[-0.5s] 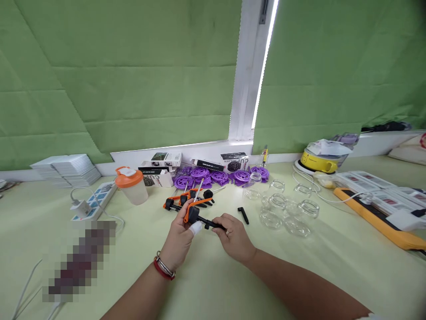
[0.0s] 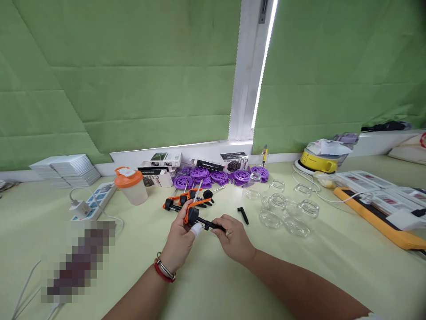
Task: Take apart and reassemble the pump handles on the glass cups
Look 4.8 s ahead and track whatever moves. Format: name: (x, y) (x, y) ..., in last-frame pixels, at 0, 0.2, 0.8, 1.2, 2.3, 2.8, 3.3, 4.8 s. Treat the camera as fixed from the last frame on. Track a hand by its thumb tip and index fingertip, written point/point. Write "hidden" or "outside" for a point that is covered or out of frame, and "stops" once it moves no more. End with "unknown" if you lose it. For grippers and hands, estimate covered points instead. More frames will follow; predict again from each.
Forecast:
pump assembly with orange handle: (194, 215) (194, 215) (191, 218) (197, 213) (201, 223) (202, 225) (198, 237) (201, 245)
left hand: (201, 222)/(192, 201) (202, 223)/(193, 201) (213, 249)/(189, 210) (217, 257)/(194, 203) (215, 254)/(207, 210) (216, 247)/(206, 213) (201, 236)/(199, 219) (201, 226)/(207, 228)
right hand: (214, 228)/(211, 227) (214, 229)/(211, 229) (203, 245)/(204, 242) (208, 240)/(207, 240) (206, 242)/(205, 245) (207, 240)/(207, 245) (217, 222)/(210, 219) (208, 230)/(205, 230)

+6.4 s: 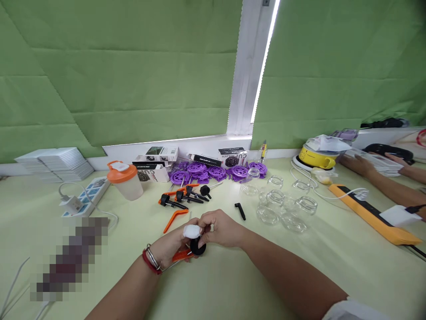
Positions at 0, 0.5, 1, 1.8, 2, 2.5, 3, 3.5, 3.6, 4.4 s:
pump assembly with orange handle: (197, 246) (197, 246) (197, 246) (196, 246) (196, 245) (196, 245) (196, 244) (196, 245) (196, 244) (211, 181)
left hand: (201, 232)/(206, 228) (201, 231)/(206, 227) (200, 231)/(203, 231) (200, 231)/(204, 231) (200, 228)/(204, 232) (199, 226)/(203, 231) (198, 225)/(202, 231) (196, 223)/(200, 232) (196, 221)/(202, 231) (176, 210)/(172, 198)
right hand: (197, 247)/(200, 237) (197, 249)/(200, 237) (197, 250)/(201, 237) (198, 251)/(200, 236) (198, 247)/(203, 235) (197, 245)/(202, 235) (197, 245)/(201, 235) (197, 245)/(200, 235) (196, 244)/(199, 234) (224, 192)/(225, 195)

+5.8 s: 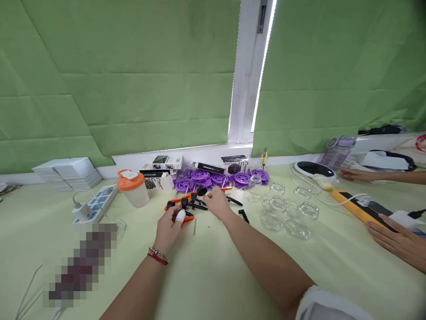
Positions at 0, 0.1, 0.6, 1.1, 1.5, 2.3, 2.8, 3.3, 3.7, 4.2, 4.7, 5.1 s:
black pump head with metal spout: (190, 200) (187, 201) (159, 211) (188, 217) (212, 230) (184, 216) (193, 221) (209, 232) (205, 229) (215, 237) (199, 224) (199, 221)
orange pump handle: (188, 218) (188, 218) (185, 215) (221, 195) (229, 224) (194, 207) (203, 210) (222, 224) (220, 222) (215, 215) (211, 208) (208, 207)
black plastic pump tube: (244, 216) (244, 216) (244, 216) (244, 216) (244, 216) (244, 216) (244, 216) (244, 216) (244, 216) (244, 216) (242, 211) (221, 230)
thin metal rod: (195, 228) (195, 228) (195, 228) (195, 228) (196, 225) (198, 221) (212, 232) (214, 212) (203, 240) (216, 249) hidden hidden
left hand: (184, 214)/(183, 211) (182, 209)/(180, 202) (164, 210)/(154, 203) (192, 216)/(189, 210) (213, 232)/(211, 224) (177, 209)/(183, 205) (188, 211)/(195, 209) (205, 219)/(214, 222) (201, 217)/(207, 224) (212, 233)/(216, 233) (198, 214)/(198, 219) (201, 217)/(198, 218)

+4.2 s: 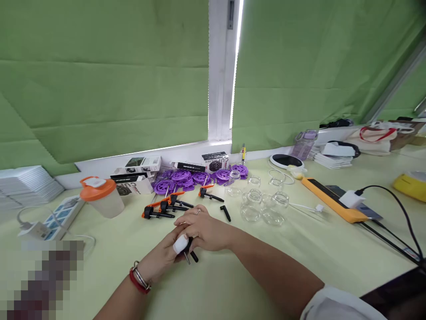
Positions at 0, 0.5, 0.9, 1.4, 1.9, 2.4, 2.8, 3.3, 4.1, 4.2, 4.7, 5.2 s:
black pump head with metal spout: (188, 244) (172, 231) (173, 228) (176, 227) (173, 222) (182, 221) (175, 223) (175, 236) (178, 252) stops
orange pump handle: (183, 222) (176, 215) (176, 215) (178, 216) (170, 217) (172, 216) (174, 215) (169, 232) (161, 265) stops
black plastic pump tube: (226, 213) (223, 209) (201, 231) (195, 235) (187, 246) (192, 251) (183, 244) hidden hidden hidden hidden hidden
left hand: (190, 236)/(196, 235) (176, 218)/(178, 223) (179, 221)/(177, 222) (184, 229)/(179, 214) (196, 246)/(175, 212) (201, 261)/(183, 210) (191, 251)/(175, 209) (185, 247)/(181, 218) (178, 242)/(186, 232) stops
right hand: (187, 247)/(182, 247) (223, 212)/(225, 211) (204, 232)/(202, 233) (198, 237)/(196, 242) (186, 246)/(189, 250) (186, 240)/(191, 249) (197, 225)/(196, 228) (192, 231)/(191, 232) (181, 244)/(180, 243) stops

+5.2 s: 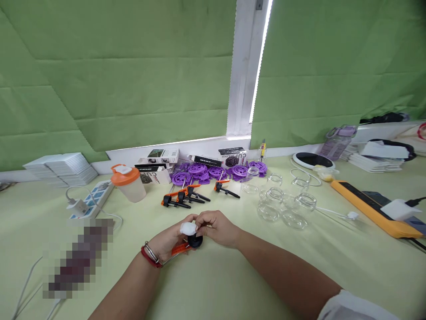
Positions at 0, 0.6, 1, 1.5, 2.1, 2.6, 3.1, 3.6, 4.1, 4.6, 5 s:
pump assembly with orange handle: (219, 186) (219, 186) (219, 186) (219, 186) (219, 186) (219, 186) (219, 186) (219, 186) (221, 187) (204, 221) (192, 210)
black pump head with metal spout: (195, 240) (195, 240) (194, 240) (194, 240) (194, 239) (195, 232) (194, 196) (204, 191) stops
orange pump handle: (179, 249) (179, 249) (179, 249) (179, 249) (178, 249) (181, 246) (195, 188) (207, 185) stops
black plastic pump tube: hidden hidden hidden hidden hidden hidden (208, 199) (220, 198) stops
left hand: (195, 230)/(203, 224) (196, 230)/(204, 224) (196, 230)/(203, 224) (195, 227)/(202, 225) (194, 225)/(200, 228) (195, 224)/(203, 220) (199, 219)/(179, 192) (185, 205)/(173, 192) (183, 205)/(174, 191) (207, 215)/(204, 198) (196, 206)/(196, 202)
right hand: (197, 235)/(196, 233) (197, 239)/(200, 233) (196, 239)/(201, 234) (195, 239)/(200, 232) (194, 239)/(199, 230) (196, 228)/(201, 227) (212, 202)/(211, 205) (217, 198)/(215, 198) (231, 193)/(229, 190) (224, 223)/(218, 215) (262, 204)/(285, 188)

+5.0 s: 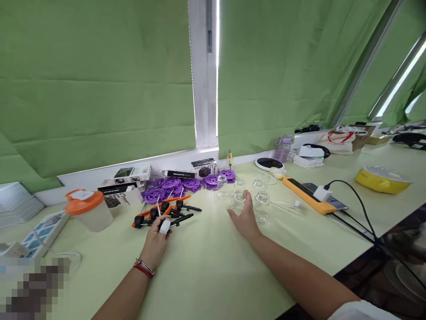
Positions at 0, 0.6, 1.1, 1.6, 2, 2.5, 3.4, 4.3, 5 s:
clear glass cup: (238, 207) (204, 214) (187, 225) stops
left hand: (171, 221)/(171, 217) (163, 222)/(167, 219) (160, 221)/(170, 219) (163, 221)/(171, 220) (164, 220)/(172, 220) (163, 221)/(170, 220) (159, 222)/(159, 213) unknown
right hand: (232, 208)/(247, 190) (221, 220)/(207, 204) (195, 237)/(188, 212) (195, 238)/(186, 213) (196, 239)/(188, 214) (198, 228)/(192, 209) (196, 209)/(191, 223) (196, 211)/(189, 213) (195, 208)/(188, 215)

